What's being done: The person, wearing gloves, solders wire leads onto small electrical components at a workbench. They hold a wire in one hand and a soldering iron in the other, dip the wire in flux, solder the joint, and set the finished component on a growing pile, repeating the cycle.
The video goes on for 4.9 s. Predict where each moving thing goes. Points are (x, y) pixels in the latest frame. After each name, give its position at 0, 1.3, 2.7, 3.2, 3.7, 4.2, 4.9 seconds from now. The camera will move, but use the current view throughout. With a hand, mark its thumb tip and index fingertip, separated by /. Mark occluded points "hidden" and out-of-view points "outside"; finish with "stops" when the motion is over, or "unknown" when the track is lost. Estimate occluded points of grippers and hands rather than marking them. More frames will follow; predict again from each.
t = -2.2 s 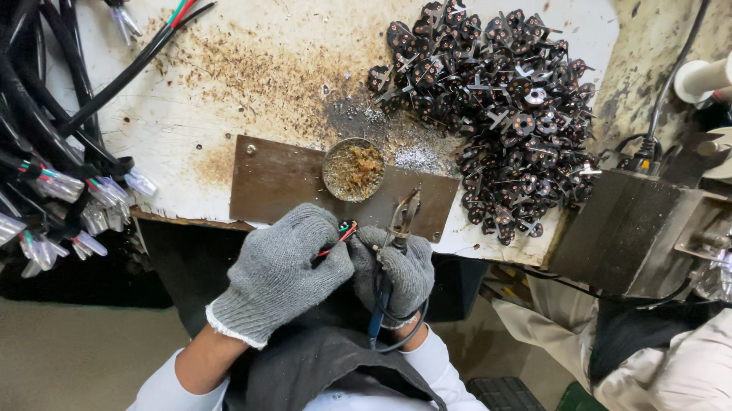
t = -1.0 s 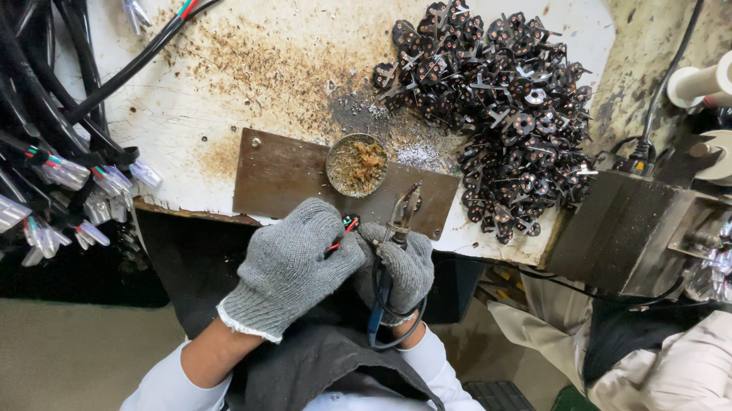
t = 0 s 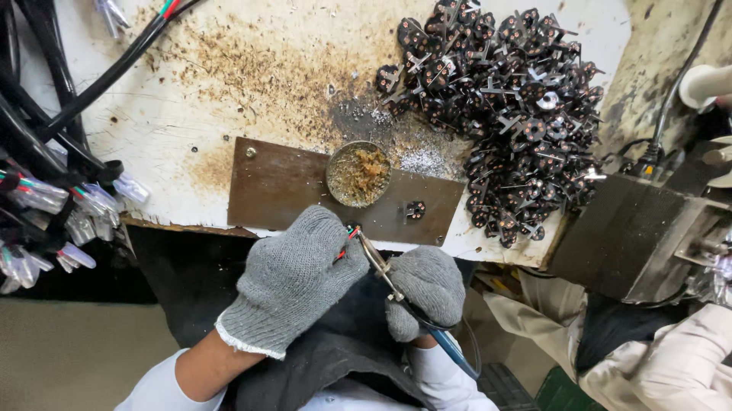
blue-handled soldering iron: (409, 306) (398, 303) (486, 302) (460, 267) (380, 274) (388, 280) (493, 242)
black cable with red and green leads: (340, 253) (340, 252) (338, 253) (341, 242) (276, 234) (276, 234) (284, 234)
small round black component: (352, 229) (352, 224) (353, 218) (360, 216) (301, 194) stops
left hand: (360, 249)/(338, 244) (358, 251)/(340, 240) (357, 252)/(342, 239) (357, 244)/(342, 242) (293, 219)/(275, 218) (297, 219)/(279, 218) (307, 221)/(291, 214)
right hand: (390, 301)/(395, 274) (373, 311)/(385, 274) (462, 300)/(458, 268) (445, 234)/(469, 220) (371, 241)/(368, 218) (368, 243)/(382, 227) (482, 218)/(509, 203)

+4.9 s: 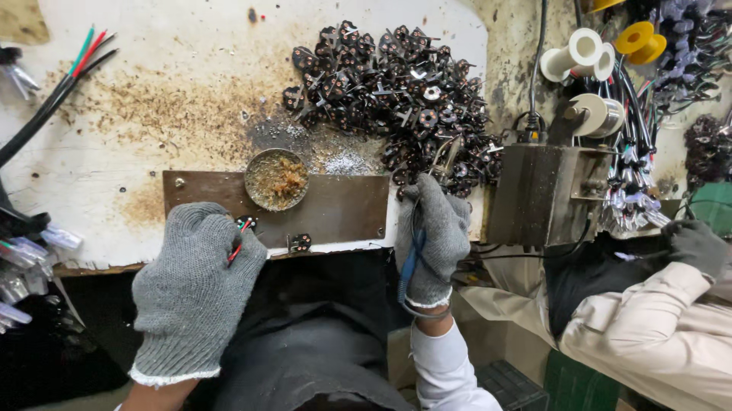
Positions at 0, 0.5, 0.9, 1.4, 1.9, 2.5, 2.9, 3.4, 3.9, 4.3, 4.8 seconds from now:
blue-handled soldering iron: (422, 217) (351, 248) (337, 256) (356, 237) (355, 232) (387, 238) (376, 267) (362, 273) (372, 267) (371, 268) (363, 260)
black cable with red and green leads: (232, 256) (251, 240) (243, 256) (248, 300) outside outside hidden hidden hidden hidden hidden
black cable with red and green leads: (34, 123) (34, 123) (34, 123) (34, 123) outside hidden (311, 294) (291, 297) (300, 310) (295, 301) (259, 238)
small round black component: (247, 224) (259, 228) (256, 224) (316, 219) outside outside hidden hidden hidden hidden hidden
small round black component: (405, 192) hidden hidden hidden hidden (334, 200) stops
left hand: (252, 237)/(235, 235) (265, 241)/(247, 245) (257, 237)/(238, 233) (162, 308)/(190, 281) (97, 89)/(97, 78) unknown
right hand: (409, 200)/(424, 180) (332, 240)/(338, 223) (336, 250)/(324, 228) (336, 221)/(339, 211) (339, 209)/(346, 195) (351, 215)/(356, 204) (351, 263)/(359, 245) (324, 284)/(348, 249) (327, 294)/(351, 243) (329, 286)/(355, 243) (328, 241)/(334, 234)

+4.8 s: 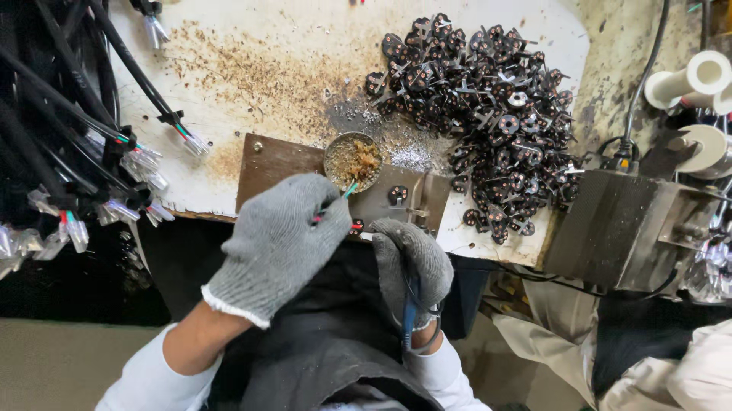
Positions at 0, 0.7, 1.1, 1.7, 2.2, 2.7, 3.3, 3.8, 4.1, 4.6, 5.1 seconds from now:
blue-handled soldering iron: (414, 260) (423, 262) (436, 289) (420, 288) (440, 285) (424, 289) (425, 288) (434, 276) (550, 280) (458, 261) (380, 259)
black cable with red and green leads: (319, 217) (308, 250) (330, 253) (324, 252) (324, 254) (343, 238) (346, 235) (345, 233) (347, 232) (345, 234) (342, 243)
left hand: (344, 206)/(332, 206) (337, 234)/(330, 216) (344, 251)/(336, 230) (345, 248)/(336, 224) (346, 245)/(334, 233) (348, 249)/(334, 238) (350, 252)/(337, 239) (348, 243)/(337, 232) stops
right hand: (382, 234)/(390, 228) (420, 239)/(418, 225) (414, 277)/(416, 260) (397, 286)/(399, 263) (406, 272)/(404, 255) (399, 277)/(400, 259) (397, 276)/(399, 258) (398, 262)/(397, 250) (543, 296)/(560, 277) (425, 226)/(444, 215) (342, 246)/(355, 205)

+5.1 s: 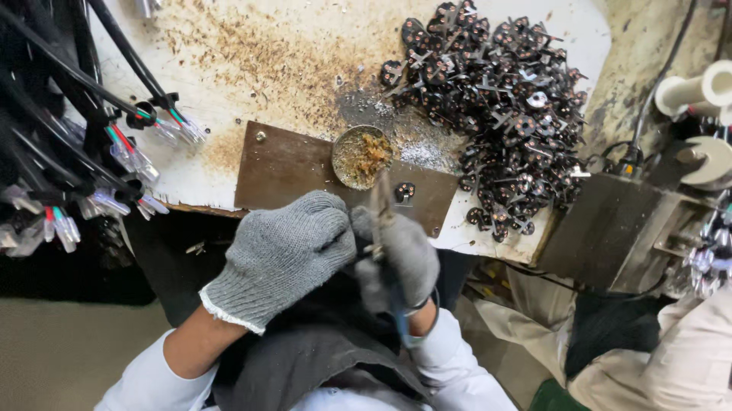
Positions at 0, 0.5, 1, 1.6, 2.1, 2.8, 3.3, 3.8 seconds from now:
blue-handled soldering iron: (387, 260) (404, 298) (426, 273) (466, 242) (432, 249) (393, 251) (392, 249) (431, 290)
black cable with red and green leads: (343, 237) (339, 268) (356, 274) (341, 242) (334, 230) (323, 228) (332, 231) (343, 231)
small round black component: (360, 227) (361, 238) (375, 247) (363, 215) (365, 220) (356, 219) (351, 216) (351, 222)
left hand: (350, 240)/(338, 226) (348, 284)/(347, 255) (365, 291)/(364, 274) (359, 237)/(354, 230) (351, 217)/(341, 216) (341, 223)/(330, 219) (345, 237)/(327, 234) (346, 245)/(330, 236)
right hand: (347, 245)/(363, 203) (371, 286)/(381, 279) (376, 284)/(431, 253) (422, 234)/(481, 215) (391, 236)/(426, 229) (363, 239)/(394, 237) (366, 229)/(376, 230) (396, 278)/(400, 258)

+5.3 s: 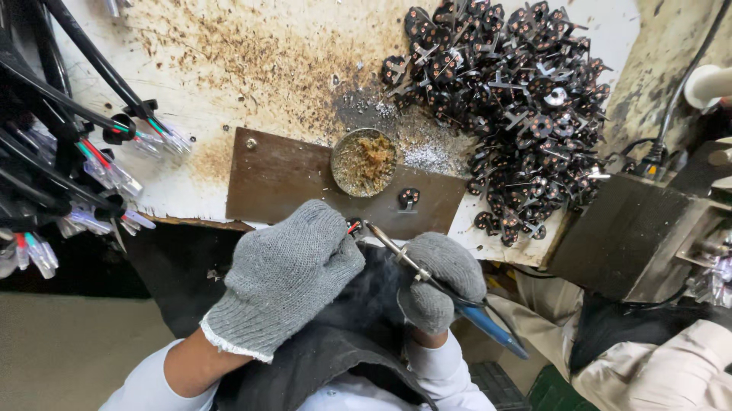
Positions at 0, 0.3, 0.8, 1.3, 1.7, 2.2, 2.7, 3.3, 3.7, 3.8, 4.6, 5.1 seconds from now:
blue-handled soldering iron: (444, 290) (417, 298) (418, 298) (440, 280) (476, 244) (435, 235) (460, 225) (448, 238) (380, 273) (391, 273) (490, 226) (446, 220)
black cable with red and green leads: (345, 234) (351, 232) (350, 229) (332, 235) (337, 231) (282, 233) (270, 223) (275, 224) (277, 222) (277, 222) (258, 228) (297, 240)
small round black component: (356, 227) (358, 226) (356, 223) (350, 216) (357, 211) (307, 208) (303, 196) (306, 195) (309, 193) (309, 194) (292, 200) (322, 212)
small round black component: (408, 198) (408, 198) (408, 198) (408, 198) (408, 198) (407, 203) (418, 201) (410, 204) (396, 206) (394, 206) (366, 210) (366, 210)
small round black component: hidden hidden hidden hidden hidden hidden hidden hidden hidden hidden (487, 189) (465, 189)
left hand: (354, 248)/(333, 246) (353, 248)/(339, 239) (354, 246)/(341, 236) (353, 238)/(334, 232) (358, 232)/(336, 231) (307, 227)/(287, 227) (299, 219)/(281, 215) (301, 217)/(282, 213) (304, 218)/(283, 214) (304, 219)/(283, 215) (298, 215)/(274, 215) (328, 226)/(306, 228)
right hand: (412, 272)/(413, 255) (395, 296)/(394, 268) (397, 303)/(399, 261) (404, 266)/(398, 249) (488, 236)/(497, 216) (413, 209)/(416, 192) (426, 206)/(470, 185) (406, 218)/(448, 196) (369, 235)/(377, 224) (363, 239)/(363, 233) (474, 198)/(510, 186) (415, 208)/(438, 194)

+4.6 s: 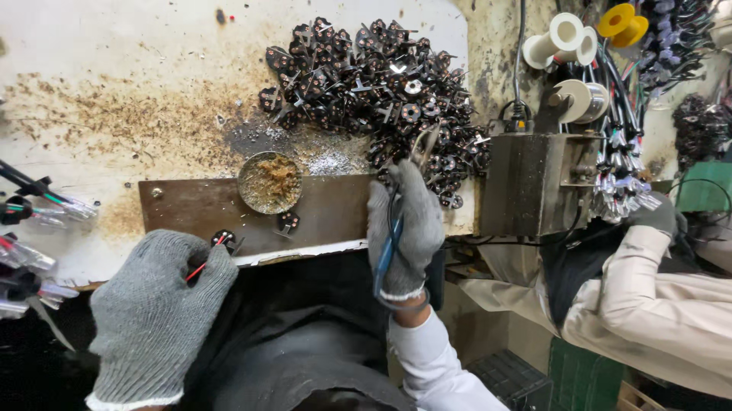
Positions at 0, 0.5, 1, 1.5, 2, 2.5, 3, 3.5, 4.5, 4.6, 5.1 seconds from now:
blue-handled soldering iron: (399, 208) (361, 214) (369, 216) (353, 222) (343, 242) (323, 268) (341, 253) (357, 247) (379, 241) (401, 259) (341, 289)
black cable with red and green leads: (193, 275) (232, 273) (232, 278) (238, 275) (240, 267) (217, 276) outside outside outside outside hidden
black cable with red and green leads: hidden hidden hidden hidden hidden hidden hidden hidden outside outside (280, 304)
small round black component: (224, 241) (256, 244) (260, 247) (265, 242) (267, 235) (250, 239) outside outside outside outside hidden
small round black component: (385, 177) (367, 182) (348, 188) (328, 194) hidden hidden hidden hidden (333, 185) stops
left hand: (226, 249)/(203, 257) (254, 250)/(234, 258) (259, 257)/(238, 262) (260, 254)/(240, 257) (260, 247)/(240, 250) (236, 262)/(207, 251) outside outside outside outside (283, 311)/(274, 278)
right hand: (379, 188)/(401, 169) (334, 212)/(346, 194) (355, 199)/(359, 181) (328, 212)/(341, 187) (324, 229)/(319, 216) (312, 229)/(331, 187) (324, 231)/(321, 219) (334, 216)/(344, 192) (351, 223)/(354, 202) (363, 229)/(366, 210) (314, 282)/(330, 247)

